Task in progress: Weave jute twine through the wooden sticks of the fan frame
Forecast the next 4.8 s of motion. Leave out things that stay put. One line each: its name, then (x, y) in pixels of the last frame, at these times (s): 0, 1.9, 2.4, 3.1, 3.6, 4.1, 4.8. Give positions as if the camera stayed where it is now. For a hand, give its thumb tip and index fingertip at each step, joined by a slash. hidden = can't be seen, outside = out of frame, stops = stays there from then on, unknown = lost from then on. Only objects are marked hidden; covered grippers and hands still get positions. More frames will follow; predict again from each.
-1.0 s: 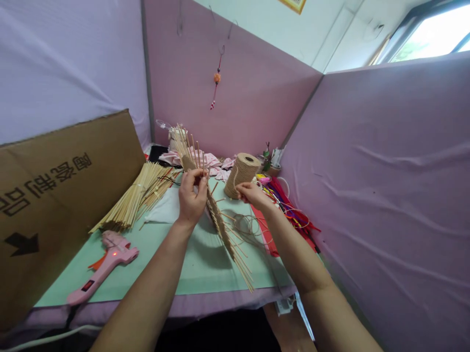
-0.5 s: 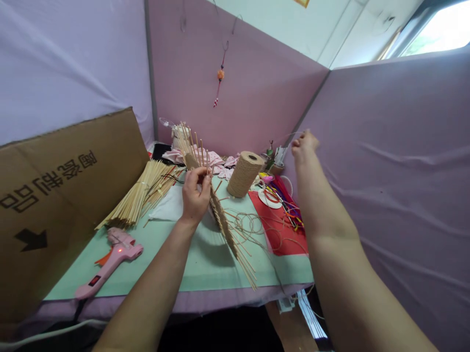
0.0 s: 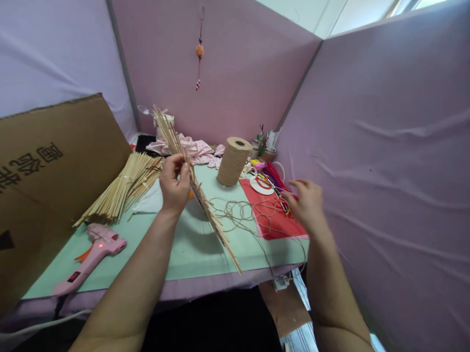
woven fan frame with wooden sticks: (198, 194) (198, 193) (197, 194) (199, 196) (205, 196) (210, 197) (209, 195)
strand of jute twine: (246, 212) (381, 240) (341, 245) (288, 252) (229, 281) (299, 266) (265, 249)
left hand: (188, 164)/(187, 159) (187, 164)/(187, 159) (186, 165)/(187, 159) (189, 163)/(191, 159) (198, 161)/(200, 157) (205, 160)/(206, 156) (205, 160)/(208, 155)
right hand: (284, 191)/(288, 184) (408, 255)/(410, 264) unknown

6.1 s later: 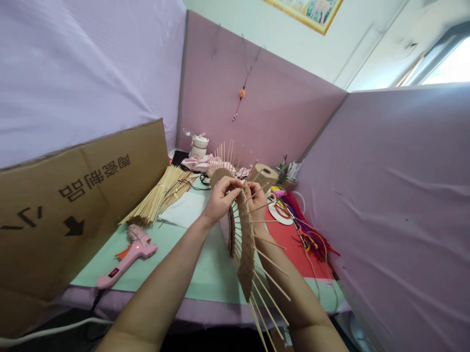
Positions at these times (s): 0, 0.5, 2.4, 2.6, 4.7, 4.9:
woven fan frame with wooden sticks: (241, 225) (230, 228) (238, 224) (238, 224) (237, 220) (235, 219)
strand of jute twine: (312, 268) (312, 269) hidden (279, 206) hidden hidden
left hand: (240, 189)/(241, 187) (240, 190)/(239, 187) (246, 195)/(252, 183) (246, 196)/(247, 183) (231, 180)/(234, 175) (227, 178)/(234, 171)

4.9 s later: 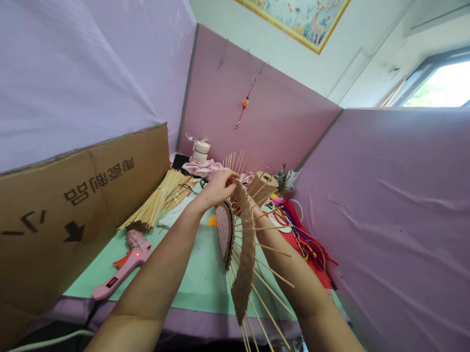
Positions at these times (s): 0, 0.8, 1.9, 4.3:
woven fan frame with wooden sticks: (239, 227) (237, 230) (239, 230) (248, 234)
strand of jute twine: hidden (282, 208) (283, 277) (293, 204)

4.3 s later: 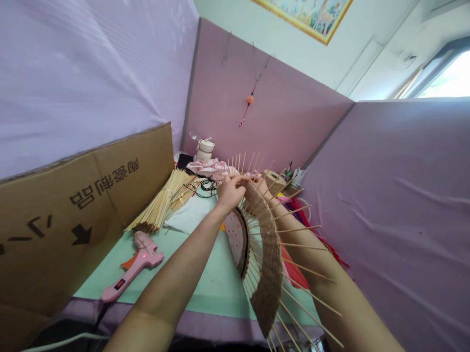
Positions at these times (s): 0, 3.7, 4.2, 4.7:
woven fan frame with wooden sticks: (255, 235) (263, 243) stops

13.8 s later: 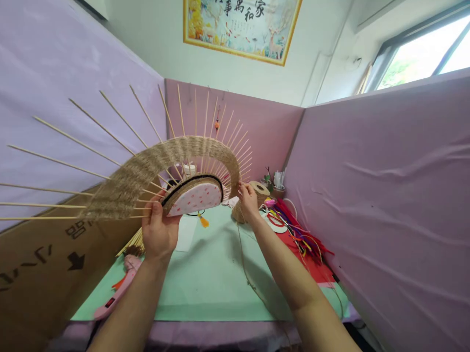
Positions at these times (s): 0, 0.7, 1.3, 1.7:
woven fan frame with wooden sticks: (180, 174) (206, 150) (241, 193) (230, 194)
strand of jute twine: (244, 258) (252, 268) (253, 279) (252, 278)
left hand: (158, 201)/(161, 195) (165, 181)/(174, 176) (203, 199)/(209, 196) (194, 204)/(202, 196)

